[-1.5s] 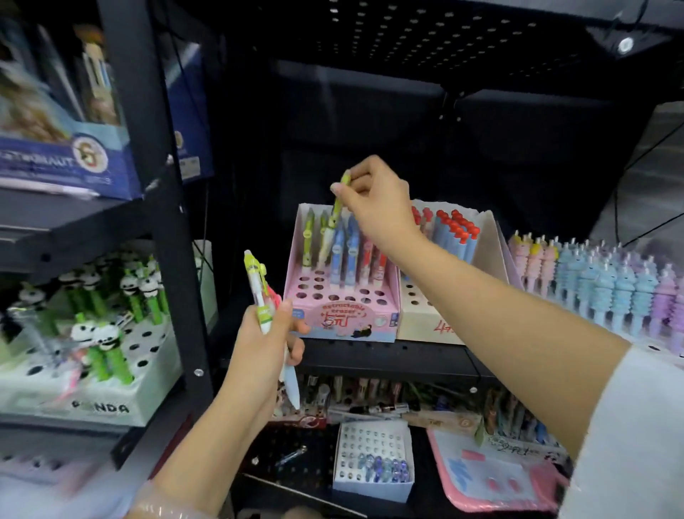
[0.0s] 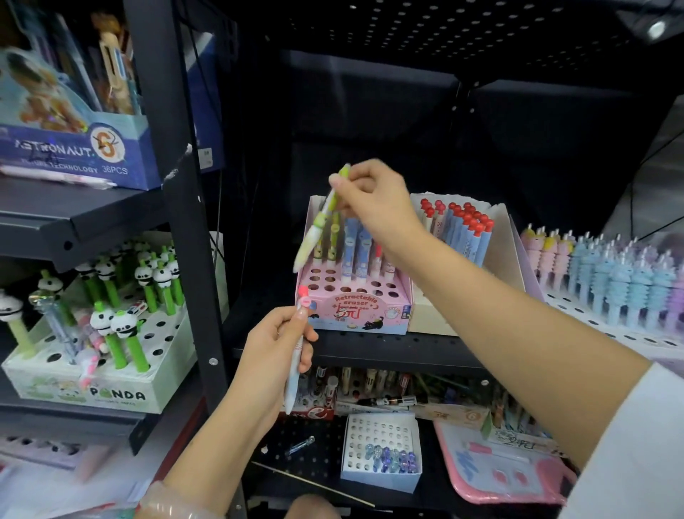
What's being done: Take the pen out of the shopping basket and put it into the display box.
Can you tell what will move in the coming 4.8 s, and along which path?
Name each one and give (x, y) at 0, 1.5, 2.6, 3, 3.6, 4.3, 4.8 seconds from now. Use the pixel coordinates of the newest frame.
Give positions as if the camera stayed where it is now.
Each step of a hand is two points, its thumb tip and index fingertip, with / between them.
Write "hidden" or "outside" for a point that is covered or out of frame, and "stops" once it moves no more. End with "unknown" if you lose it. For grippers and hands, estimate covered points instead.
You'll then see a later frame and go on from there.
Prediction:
green retractable eraser pen: (320, 220) (317, 243) stops
pink retractable eraser pen: (296, 348) (352, 302) (395, 250) hidden hidden hidden hidden
left hand: (305, 308)/(317, 319) (350, 293)/(352, 292) (434, 337)/(451, 315) (606, 487)/(642, 484) outside outside outside
right hand: (332, 176)/(341, 179) (359, 266)/(355, 262) (437, 285)/(424, 266) (647, 460)/(623, 443) outside outside outside

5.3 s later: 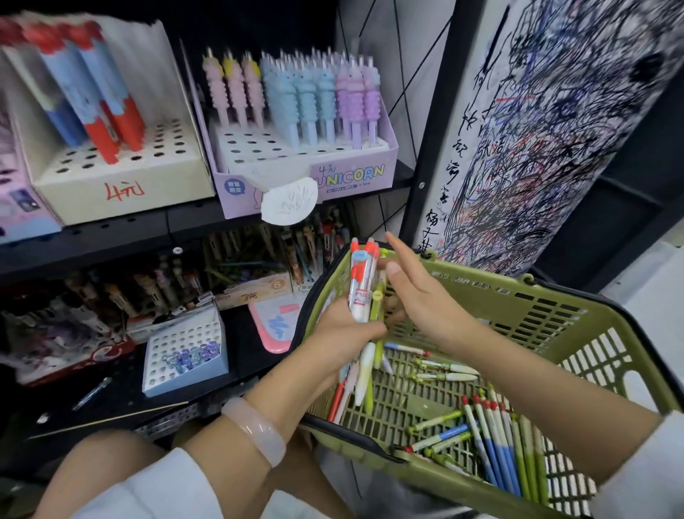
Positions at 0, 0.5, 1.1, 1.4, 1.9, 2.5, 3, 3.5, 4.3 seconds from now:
bunch of red, white and green pens: (362, 312) (301, 266) (154, 268) (101, 270) outside outside outside outside outside
green ball-top pen: hidden (324, 247) (189, 240) (138, 239) outside (130, 46) (105, 33) stops
green retractable eraser pen: (369, 345) (315, 290) (180, 307) (130, 302) (6, 234) (10, 182) (21, 172) outside outside
green ball-top pen: hidden (321, 331) (203, 322) (157, 318) (50, 256) (52, 215) (68, 215) outside outside
left hand: (384, 330)/(387, 308) (329, 265)/(331, 249) (189, 263)/(194, 252) (139, 261)/(136, 247) (0, 186)/outside (8, 140)/(9, 138) (18, 128)/(28, 127) outside outside
right hand: (385, 261)/(381, 226) (328, 211)/(334, 162) (200, 187)/(189, 144) (147, 177)/(136, 190) outside (137, 47)/(145, 45) outside/(0, 105) outside outside

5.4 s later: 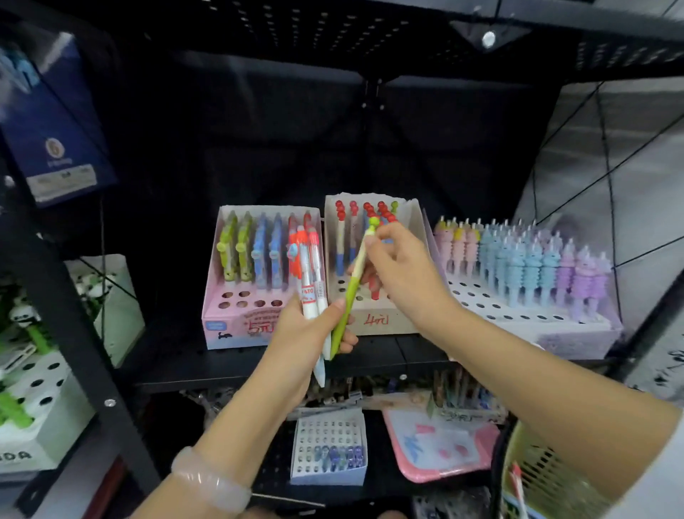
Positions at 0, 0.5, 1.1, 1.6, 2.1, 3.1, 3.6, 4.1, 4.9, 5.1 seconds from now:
bunch of red, white and green pens: (311, 294) (346, 288) (340, 284) (314, 293) (242, 311) (263, 315) (262, 316) (256, 320) hidden hidden
green ball-top pen: (354, 289) (421, 214) (403, 230) stops
pink retractable eraser pen: (321, 291) (356, 286) (351, 280) (350, 277) (318, 250) (308, 251) hidden hidden hidden hidden
red and white eraser pen: hidden hidden hidden (321, 283) (261, 297) (318, 264) (309, 258) (302, 264) (292, 273) (292, 273)
red and white eraser pen: hidden hidden hidden hidden (223, 298) (256, 304) (276, 299) (279, 289) (313, 272) (310, 273)
red and white eraser pen: hidden hidden hidden hidden (247, 330) (275, 335) (256, 333) (253, 329) (271, 337) (266, 334)
left hand: (342, 296)/(341, 298) (370, 296)/(362, 302) (364, 287)/(358, 296) (347, 290)/(350, 301) (272, 301)/(292, 320) (302, 307)/(303, 320) (276, 293)/(278, 316) (281, 303)/(278, 312) (275, 308)/(286, 322) (266, 305)/(284, 319)
right hand: (364, 235)/(359, 243) (438, 180)/(444, 182) (411, 193)/(407, 195) (357, 238)/(346, 251) (323, 215)/(316, 218) (327, 224)/(319, 236) (309, 234)/(316, 226) (280, 244)/(295, 258) (313, 250)/(318, 245) (306, 260)/(313, 262)

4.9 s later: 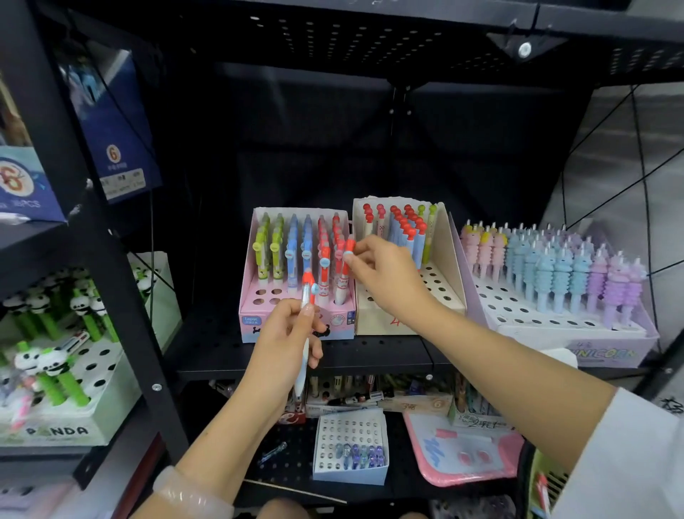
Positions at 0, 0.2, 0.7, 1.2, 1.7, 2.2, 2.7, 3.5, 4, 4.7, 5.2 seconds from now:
red and white eraser pen: (305, 332) (300, 329) (297, 303) (307, 269) stops
green ball-top pen: hidden hidden hidden hidden hidden hidden hidden hidden outside (504, 439) (488, 244)
green ball-top pen: hidden hidden hidden hidden hidden hidden hidden hidden hidden (503, 498) (387, 404)
pink unicorn pen: hidden hidden hidden hidden hidden hidden outside outside (640, 485) (495, 391) (389, 312)
blue and white pen with red top: hidden hidden hidden hidden hidden hidden hidden outside (626, 475) (480, 387) (376, 311)
left hand: (307, 304)/(318, 318) (300, 302)/(316, 315) (296, 294)/(307, 294) (275, 321)/(280, 297) (332, 347)/(348, 336) (579, 486)/(604, 491) outside outside outside (513, 436)/(513, 445) (400, 345)/(408, 349)
right hand: (344, 250)/(348, 246) (336, 260)/(343, 262) (299, 261)/(299, 256) (305, 243)/(313, 238) (357, 279)/(350, 262) (597, 484)/(581, 480) outside outside (613, 446)/(622, 446) (522, 391)/(517, 397) (502, 226)/(500, 235)

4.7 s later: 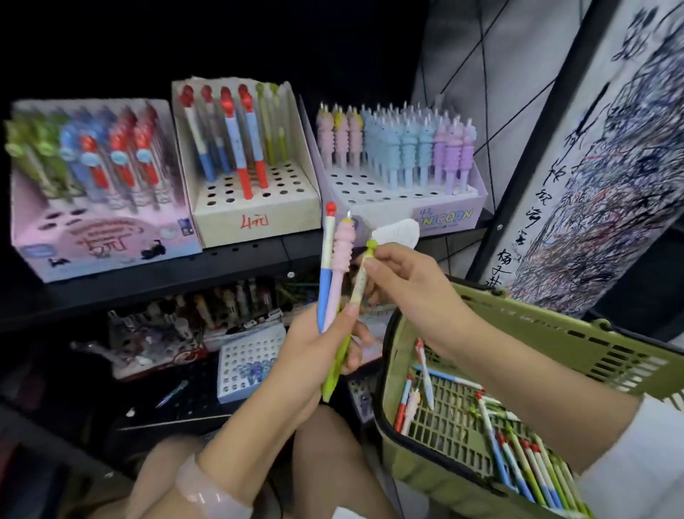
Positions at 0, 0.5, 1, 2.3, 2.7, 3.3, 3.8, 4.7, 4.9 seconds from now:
green ball-top pen: (351, 310) (313, 108) (278, 99) (269, 127) stops
green ball-top pen: (337, 358) (222, 306) (199, 249) (300, 97) (290, 107) (284, 128) stops
pink unicorn pen: (339, 268) (215, 207) (176, 197) (206, 187) (196, 184) (204, 175) (266, 157) (336, 129) (331, 144)
blue and white pen with red top: (325, 268) (205, 211) (176, 213) (199, 197) (189, 196) (181, 187) (245, 176) (251, 179) (250, 180)
left hand: (355, 304)/(359, 313) (234, 241)/(246, 244) (201, 232)/(209, 224) (215, 221)/(235, 226) (201, 215)/(226, 222) (199, 209)/(223, 210) (258, 199)/(279, 200) (247, 201)/(272, 214) (240, 204)/(270, 216)
right hand: (362, 261)/(358, 268) (321, 80)/(317, 90) (272, 86)/(279, 92) (302, 73)/(306, 82) (287, 82)/(298, 92) (286, 120)/(299, 126) (270, 135)/(265, 141) (335, 106)/(346, 109) (331, 142)/(337, 140)

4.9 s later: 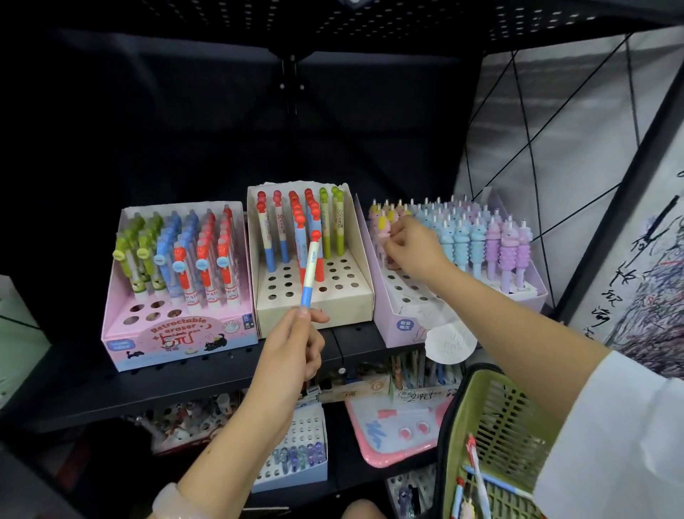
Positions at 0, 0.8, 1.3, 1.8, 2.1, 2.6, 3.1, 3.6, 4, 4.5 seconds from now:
blue and white pen with red top: (310, 278) (286, 200) (283, 220) (283, 229) stops
blue and white pen with red top: hidden hidden hidden hidden hidden hidden hidden outside outside (503, 492)
left hand: (302, 306)/(329, 318) (237, 317)/(239, 291) (232, 321)/(236, 297) (234, 329)/(239, 305) (234, 329)/(241, 307) (321, 356)/(339, 346) (521, 466)/(533, 462) (534, 502)/(541, 505) (530, 500)/(535, 499) (506, 475)/(514, 510)
right hand: (384, 236)/(389, 234) (287, 168)/(294, 166) (277, 193)/(285, 193) (281, 196)/(279, 173) (274, 194)/(269, 181) (346, 238)/(329, 228) (548, 510)/(539, 498) outside outside outside/(559, 500)

